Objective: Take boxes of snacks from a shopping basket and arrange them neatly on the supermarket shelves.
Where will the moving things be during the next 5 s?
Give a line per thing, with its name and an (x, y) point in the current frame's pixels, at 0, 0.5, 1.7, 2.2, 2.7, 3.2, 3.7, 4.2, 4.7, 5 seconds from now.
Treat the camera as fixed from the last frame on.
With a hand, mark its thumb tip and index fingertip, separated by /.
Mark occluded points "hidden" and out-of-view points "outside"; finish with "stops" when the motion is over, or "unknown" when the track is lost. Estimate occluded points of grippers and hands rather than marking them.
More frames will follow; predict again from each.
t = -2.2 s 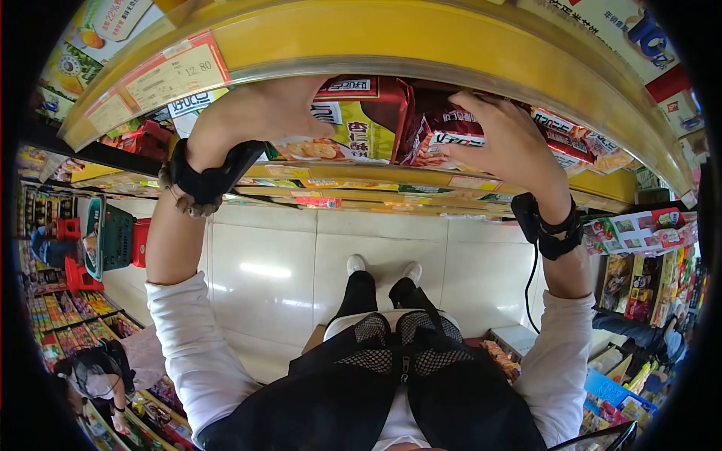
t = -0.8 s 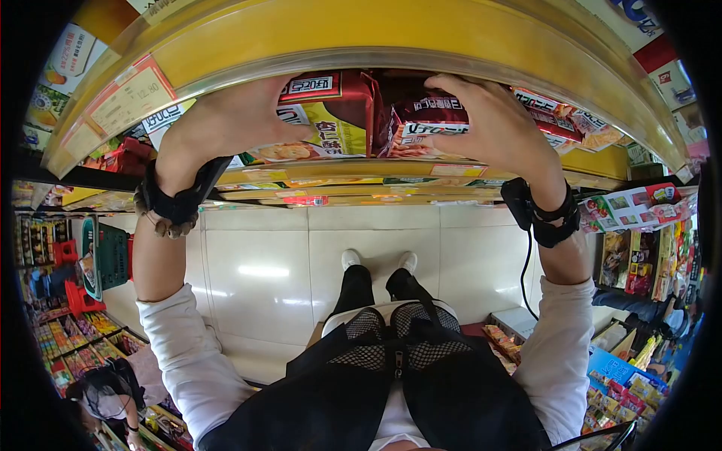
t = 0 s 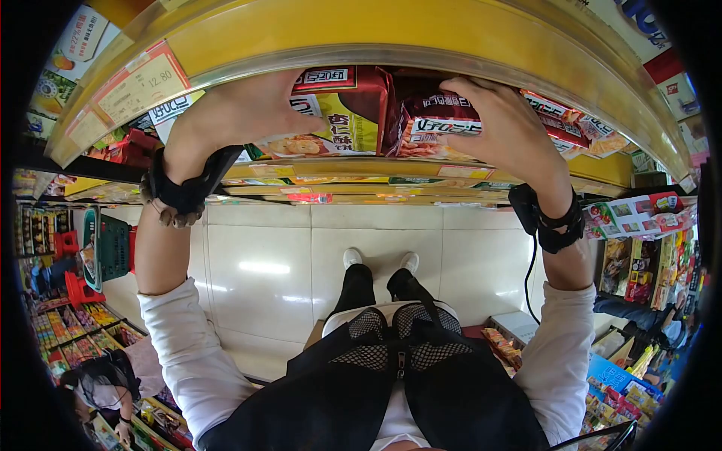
red and yellow almond biscuit pack: (332, 115) (333, 117) (320, 118) (314, 118) (312, 122) (308, 120) (307, 118) (305, 114) (303, 116) (314, 104)
dark red biscuit pack: (442, 127) (445, 128) (397, 150) stops
left hand: (323, 121)/(330, 51) (312, 110)/(322, 60) (287, 131)/(292, 67) (273, 132)/(276, 70) (270, 134)/(273, 72) (269, 127)/(262, 68) (278, 117)/(269, 75) (279, 101)/(268, 70) (279, 94)/(266, 72) (214, 128)/(204, 110)
right hand: (454, 132)/(452, 85) (447, 130)/(445, 75) (368, 125)/(367, 65) (368, 121)/(359, 64) (366, 128)/(358, 67) (364, 122)/(363, 56) (362, 103)/(368, 54) (358, 90)/(367, 57) (362, 80)/(387, 67) (423, 106)/(428, 93)

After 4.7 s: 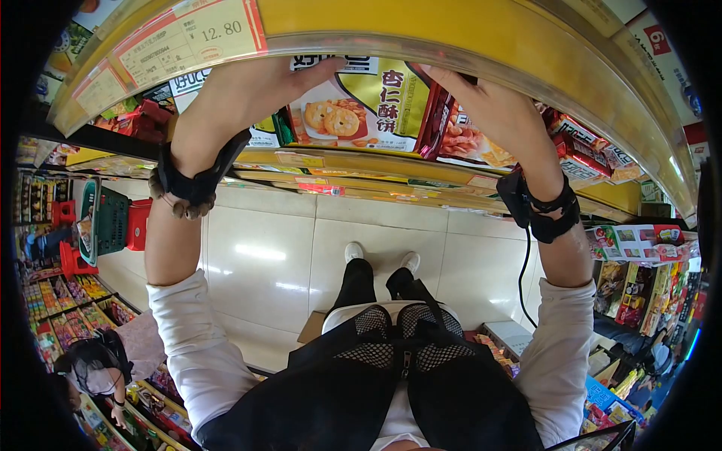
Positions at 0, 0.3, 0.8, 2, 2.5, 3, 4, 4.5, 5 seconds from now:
dark red biscuit pack: (472, 135) (472, 135) (472, 135) (489, 133) (501, 132) (501, 133) (476, 143) stops
left hand: (331, 76)/(317, 50) (253, 103)/(245, 80) (321, 135)/(328, 117) (479, 115)/(486, 81) (480, 132)/(495, 94) (480, 138)/(497, 96) (390, 130)/(390, 88) (239, 207)/(235, 188) unknown
right hand: (426, 77)/(446, 68) (486, 116)/(491, 103) (507, 83)/(513, 74) (522, 100)/(526, 92) (524, 125)/(526, 98) (534, 133)/(531, 100) (550, 167)/(561, 138) (409, 251)/(420, 197) (400, 50)/(403, 24)

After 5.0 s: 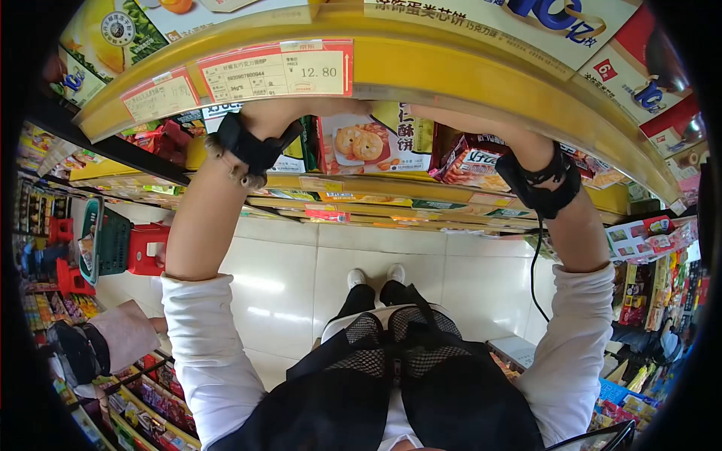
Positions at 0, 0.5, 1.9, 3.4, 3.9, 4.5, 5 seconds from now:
right hand: (421, 91)/(421, 69) (432, 103)/(427, 76) (410, 138)/(394, 90) (402, 142)/(385, 91) (404, 142)/(389, 93) (406, 135)/(402, 102) (401, 136)/(404, 110)

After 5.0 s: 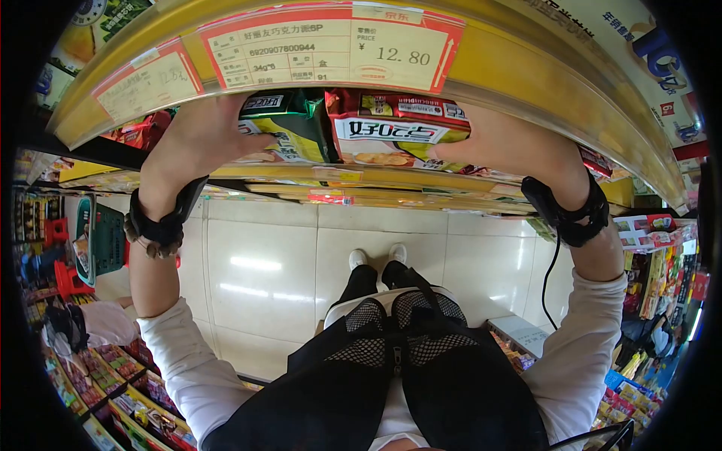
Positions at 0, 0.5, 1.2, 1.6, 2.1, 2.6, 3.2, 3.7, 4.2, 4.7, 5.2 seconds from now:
green and yellow hazelnut biscuit pack: (287, 130) (288, 130) (285, 131) (288, 130) (290, 131) (296, 126) (216, 119) (290, 131) stops
left hand: (262, 138)/(264, 77) (269, 141)/(266, 76) (270, 135)/(269, 77) (270, 137)/(269, 75) (269, 141)/(275, 80) (301, 139)/(301, 65) (357, 133)/(362, 78) (274, 139)/(271, 77) (275, 138)/(273, 80) (273, 143)/(269, 83) (276, 142)/(275, 77)
right hand: (446, 135)/(447, 104) (441, 127)/(436, 92) (442, 126)/(441, 92) (444, 135)/(442, 89) (452, 139)/(443, 88) (446, 128)/(436, 86) (457, 139)/(445, 87) (452, 144)/(446, 99) (452, 149)/(444, 100) (445, 146)/(434, 99) (443, 141)/(438, 101)

